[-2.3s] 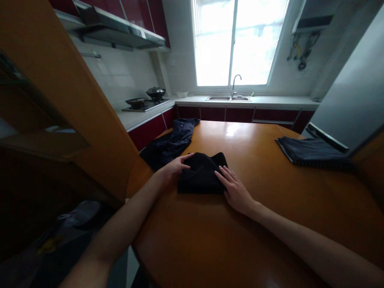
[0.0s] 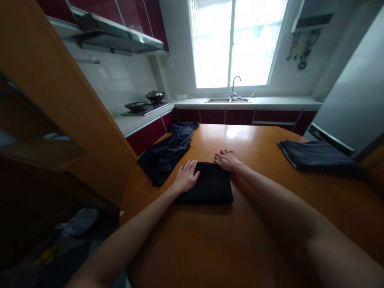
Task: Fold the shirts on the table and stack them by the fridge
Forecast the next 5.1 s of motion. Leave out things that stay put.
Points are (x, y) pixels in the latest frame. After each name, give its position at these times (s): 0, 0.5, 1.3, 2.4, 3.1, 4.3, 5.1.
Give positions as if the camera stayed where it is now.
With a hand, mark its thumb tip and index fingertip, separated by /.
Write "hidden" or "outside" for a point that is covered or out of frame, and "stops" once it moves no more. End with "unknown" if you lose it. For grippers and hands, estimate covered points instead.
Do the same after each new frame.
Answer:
left hand: (199, 172)/(198, 161) (198, 171)/(197, 160) (208, 179)/(205, 164) (204, 191)/(216, 180) (229, 187)/(229, 172) (186, 169)/(183, 170) (191, 176)/(189, 174)
right hand: (214, 159)/(216, 156) (208, 187)/(210, 173) (221, 175)/(220, 165) (224, 196)/(214, 184) (222, 166)/(218, 156) (228, 170)/(227, 169) (215, 187)/(217, 177)

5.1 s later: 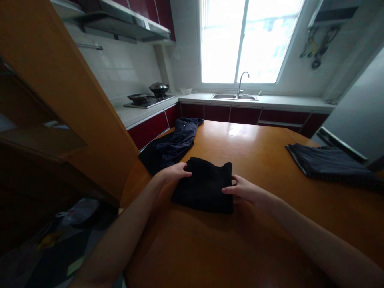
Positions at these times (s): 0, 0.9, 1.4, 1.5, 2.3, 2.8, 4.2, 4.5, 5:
folded black shirt: (206, 186) (281, 182) (343, 146) (340, 150) (328, 157) (322, 157) (330, 159) stops
left hand: (195, 177)/(193, 173) (255, 172)/(244, 156) (320, 141)/(306, 123) (320, 145)/(306, 129) (323, 144)/(316, 133) (320, 148)/(311, 140) (233, 181)/(236, 172) (235, 186)/(238, 177) (235, 186)/(238, 177)
right hand: (221, 190)/(222, 179) (300, 189)/(294, 184) (370, 145)/(373, 144) (366, 149)/(372, 146) (340, 142)/(339, 138) (340, 143)/(339, 143) (239, 180)/(238, 171) (238, 186)/(236, 176) (240, 187)/(237, 176)

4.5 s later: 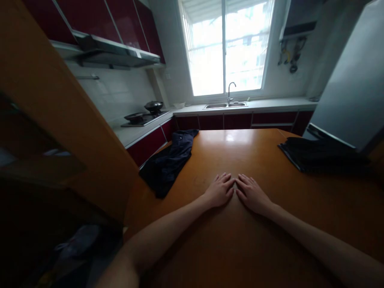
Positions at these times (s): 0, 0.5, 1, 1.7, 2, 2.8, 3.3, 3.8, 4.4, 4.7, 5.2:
navy button-up shirt: (175, 158) (175, 158) (175, 158) (176, 156) (175, 157) (192, 163) (201, 168) (206, 170) (213, 163) (222, 170) (231, 169)
left hand: (234, 190)/(237, 181) (234, 190)/(236, 181) (232, 187)/(236, 181) (167, 161)/(163, 158) (166, 157)/(168, 153) (225, 179)/(230, 180) (246, 203)/(253, 200) (186, 175)/(188, 170) (229, 201)/(237, 197) (202, 160)/(205, 158) (185, 154)/(185, 149)
right hand: (237, 190)/(234, 180) (239, 190)/(235, 180) (239, 190)/(236, 181) (239, 191)/(236, 182) (239, 191)/(236, 182) (245, 180)/(241, 174) (250, 173)/(244, 172) (230, 201)/(226, 196) (241, 201)/(235, 198) (270, 207)/(259, 207) (299, 207)/(285, 208)

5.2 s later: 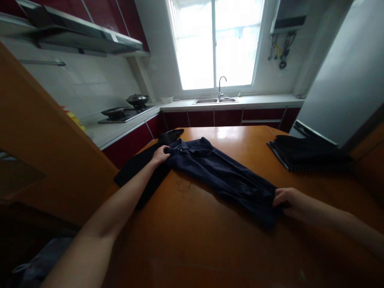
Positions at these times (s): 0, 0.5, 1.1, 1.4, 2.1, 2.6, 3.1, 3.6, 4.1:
navy button-up shirt: (219, 172) (204, 168) (198, 175) (200, 175) (227, 185) (237, 196) (236, 200) (229, 199) (226, 194)
left hand: (170, 155)/(170, 149) (160, 199)/(152, 207) (170, 177)/(174, 171) (173, 177)/(177, 175) (202, 239)/(211, 220) (214, 233)/(213, 225) (196, 197)/(205, 178) (163, 197)/(163, 182) (211, 155)/(205, 150)
right hand: (289, 212)/(274, 213) (259, 151)/(256, 154) (208, 203)/(203, 192) (170, 262)/(177, 238) (288, 230)/(271, 235) (314, 282)/(292, 284) (323, 287)/outside (276, 223)/(265, 225) (255, 205)/(245, 209)

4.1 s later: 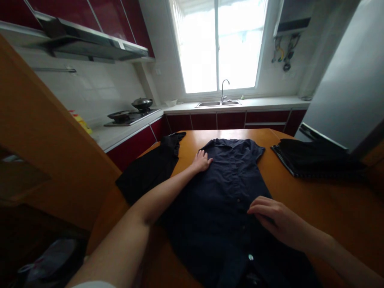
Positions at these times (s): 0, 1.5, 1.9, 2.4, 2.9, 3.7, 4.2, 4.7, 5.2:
navy button-up shirt: (228, 200) (216, 194) (217, 196) (229, 197) (230, 193) (233, 203) (235, 207) (236, 205) (240, 210)
left hand: (213, 159)/(207, 154) (224, 235)/(233, 240) (225, 229)/(228, 231) (232, 235)/(242, 227) outside outside (184, 190)/(181, 184) unknown
right hand: (258, 214)/(248, 219) (274, 250)/(263, 225) (276, 236)/(266, 221) outside/(368, 226) (370, 252)/(358, 244) outside (335, 215)/(343, 219) (331, 199)/(328, 186) (316, 219)/(309, 211)

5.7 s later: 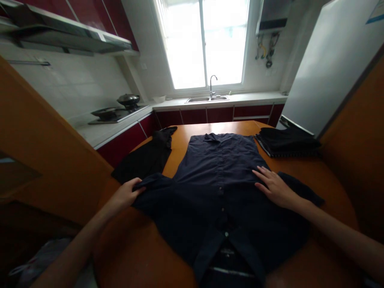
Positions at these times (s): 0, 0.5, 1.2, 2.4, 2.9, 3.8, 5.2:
navy button-up shirt: (220, 190) (213, 196) (212, 182) stops
left hand: (150, 186)/(144, 189) (151, 169)/(149, 167) (184, 142)/(180, 140) (180, 137)/(179, 135) (201, 142)/(201, 138) unknown
right hand: (255, 183)/(252, 171) (245, 166)/(245, 159) unknown

